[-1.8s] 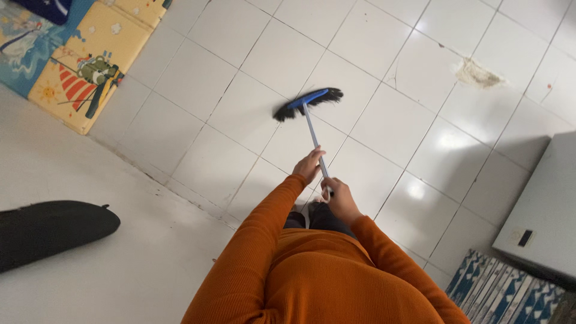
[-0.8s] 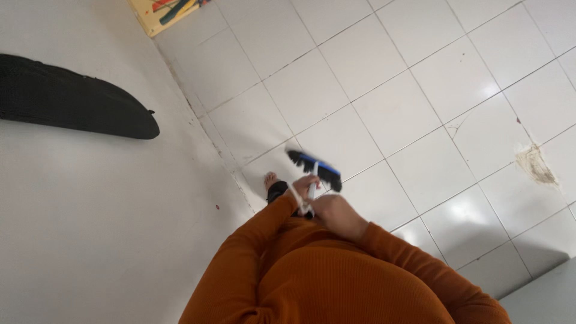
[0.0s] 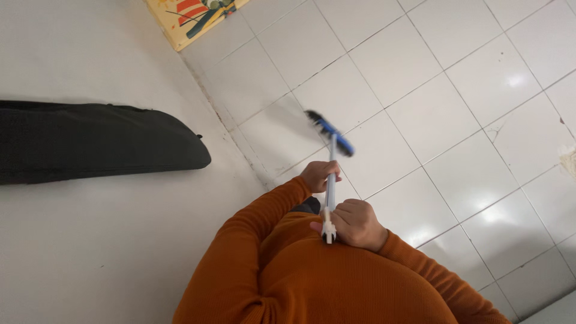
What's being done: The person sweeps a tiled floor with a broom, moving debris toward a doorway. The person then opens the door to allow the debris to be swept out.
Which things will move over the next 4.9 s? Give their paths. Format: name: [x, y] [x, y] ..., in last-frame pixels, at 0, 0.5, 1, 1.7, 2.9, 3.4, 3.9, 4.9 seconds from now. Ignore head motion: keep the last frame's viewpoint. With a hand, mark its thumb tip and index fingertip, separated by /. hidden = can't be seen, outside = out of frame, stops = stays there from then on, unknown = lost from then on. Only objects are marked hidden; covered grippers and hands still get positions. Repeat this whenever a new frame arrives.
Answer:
blue broom with black bristles: [333, 155] [266, 170] [301, 137] [290, 144] [277, 99] [235, 96] [252, 48] [259, 55]
left hand: [341, 178]/[334, 174] [278, 180]/[276, 178] [309, 145]/[311, 142] [301, 162]/[299, 155] [295, 126]/[293, 121] [246, 117]/[252, 114] [269, 83]/[271, 79] [270, 82]/[274, 79]
right hand: [316, 224]/[326, 216] [266, 206]/[272, 201] [283, 160]/[293, 162] [285, 198]/[286, 194] [276, 161]/[279, 153] [240, 146]/[236, 142] [241, 106]/[235, 95] [246, 75]/[253, 74]

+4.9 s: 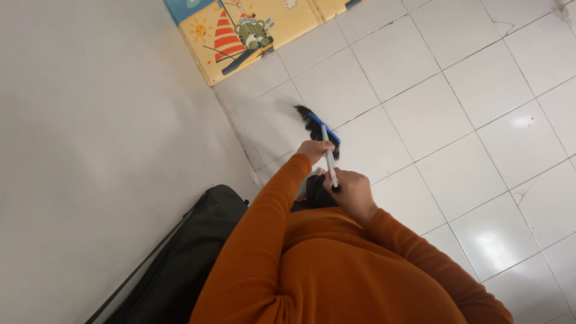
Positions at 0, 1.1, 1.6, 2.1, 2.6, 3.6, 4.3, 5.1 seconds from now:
blue broom with black bristles: [326, 140] [330, 119] [332, 83] [272, 98] [319, 48] [324, 39] [305, 44] [348, 8]
left hand: [323, 153]/[328, 151] [332, 139]/[332, 140] [331, 113]/[336, 111] [276, 127]/[283, 126] [321, 83]/[319, 89] [317, 77]/[327, 72] [313, 77]/[312, 79] [336, 48]/[341, 52]
right hand: [326, 178]/[334, 179] [340, 164]/[331, 149] [305, 142]/[319, 138] [262, 129]/[269, 138] [284, 91]/[288, 94] [300, 85]/[304, 87] [288, 43]/[290, 51] [294, 17]/[292, 24]

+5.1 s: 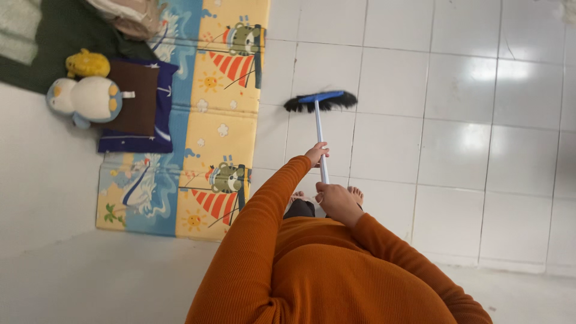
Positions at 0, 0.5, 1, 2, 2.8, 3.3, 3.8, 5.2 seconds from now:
blue broom with black bristles: [319, 128] [343, 153] [366, 123] [417, 145] [488, 114] [497, 140] [491, 131] [511, 61]
left hand: [328, 148]/[328, 143] [344, 178]/[351, 172] [350, 160]/[360, 147] [394, 168]/[401, 165] [462, 151]/[473, 142] [472, 172]/[475, 167] [462, 159]/[469, 152] [490, 116]/[497, 97]
right hand: [320, 193]/[321, 197] [353, 227]/[353, 227] [351, 187]/[354, 188] [430, 209]/[433, 216] [512, 189]/[514, 189] [547, 204]/[539, 205] [519, 197]/[518, 199] [538, 130]/[530, 128]

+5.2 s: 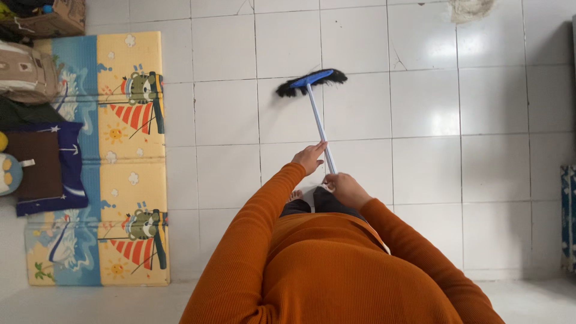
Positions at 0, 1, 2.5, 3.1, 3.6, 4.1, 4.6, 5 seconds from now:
blue broom with black bristles: [317, 115] [292, 127] [244, 94] [245, 76] [223, 108] [201, 97] [183, 62] [154, 111]
left hand: [322, 162]/[326, 142] [306, 145]/[304, 143] [255, 125]/[261, 113] [261, 110]/[260, 91] [245, 134]/[246, 130] [224, 122]/[225, 121] [206, 109]/[210, 99] [197, 140]/[195, 138]
right hand: [333, 186]/[327, 184] [307, 181]/[310, 181] [243, 152]/[247, 155] [243, 116]/[247, 119] [211, 138]/[212, 137] [175, 133]/[179, 137] [175, 130]/[176, 131] [126, 163]/[133, 164]

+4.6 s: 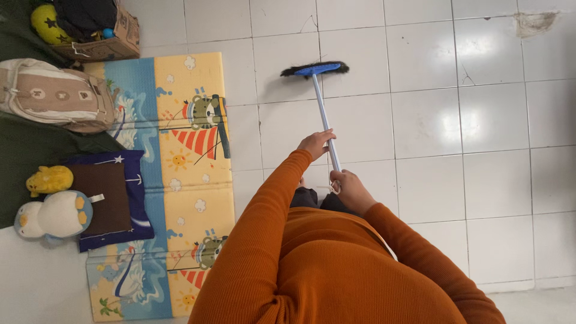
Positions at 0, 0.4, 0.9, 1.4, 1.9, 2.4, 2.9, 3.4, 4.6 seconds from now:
blue broom with black bristles: [321, 106] [315, 166] [295, 193] [275, 135] [245, 188] [211, 186] [210, 116] [217, 169] [252, 129]
left hand: [327, 148]/[333, 138] [334, 186]/[332, 184] [308, 206]/[305, 204] [282, 183]/[289, 166] [267, 202]/[265, 199] [232, 200]/[230, 196] [230, 152]/[231, 144] [241, 192]/[241, 188] [267, 157]/[273, 150]
right hand: [335, 184]/[334, 184] [338, 237]/[340, 236] [300, 257]/[302, 257] [280, 201]/[282, 202] [225, 252]/[231, 253] [172, 241]/[178, 240] [199, 198]/[202, 197] [200, 232]/[207, 237] [255, 182]/[256, 179]

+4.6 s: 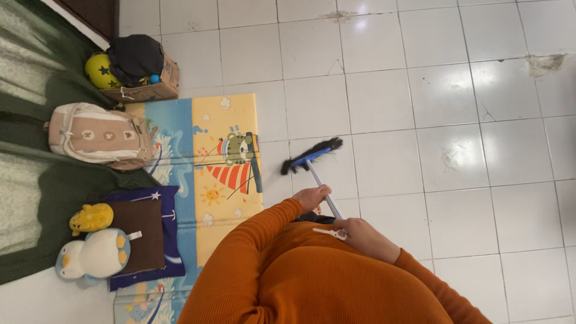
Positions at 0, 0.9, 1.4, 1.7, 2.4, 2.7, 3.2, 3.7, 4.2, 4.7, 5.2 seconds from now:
blue broom with black bristles: [316, 177] [334, 94] [359, 138] [357, 115] [434, 128] [445, 150] [438, 93] [473, 58] [505, 98] [500, 60] [560, 84]
left hand: [322, 201]/[328, 194] [338, 138]/[339, 113] [359, 173]/[365, 171] [351, 143]/[358, 143] [441, 168]/[436, 163] [424, 185]/[438, 178] [426, 124]/[435, 117] [461, 103]/[467, 84] [490, 130]/[492, 128] [480, 96]/[485, 82] [544, 116]/[547, 109]
right hand: [337, 235]/[335, 230] [357, 151]/[357, 148] [375, 172]/[373, 170] [366, 163]/[370, 168] [480, 189]/[467, 185] [480, 193]/[470, 194] [452, 141]/[447, 137] [519, 109]/[514, 112] [565, 119]/[549, 119] [518, 99]/[516, 103] outside

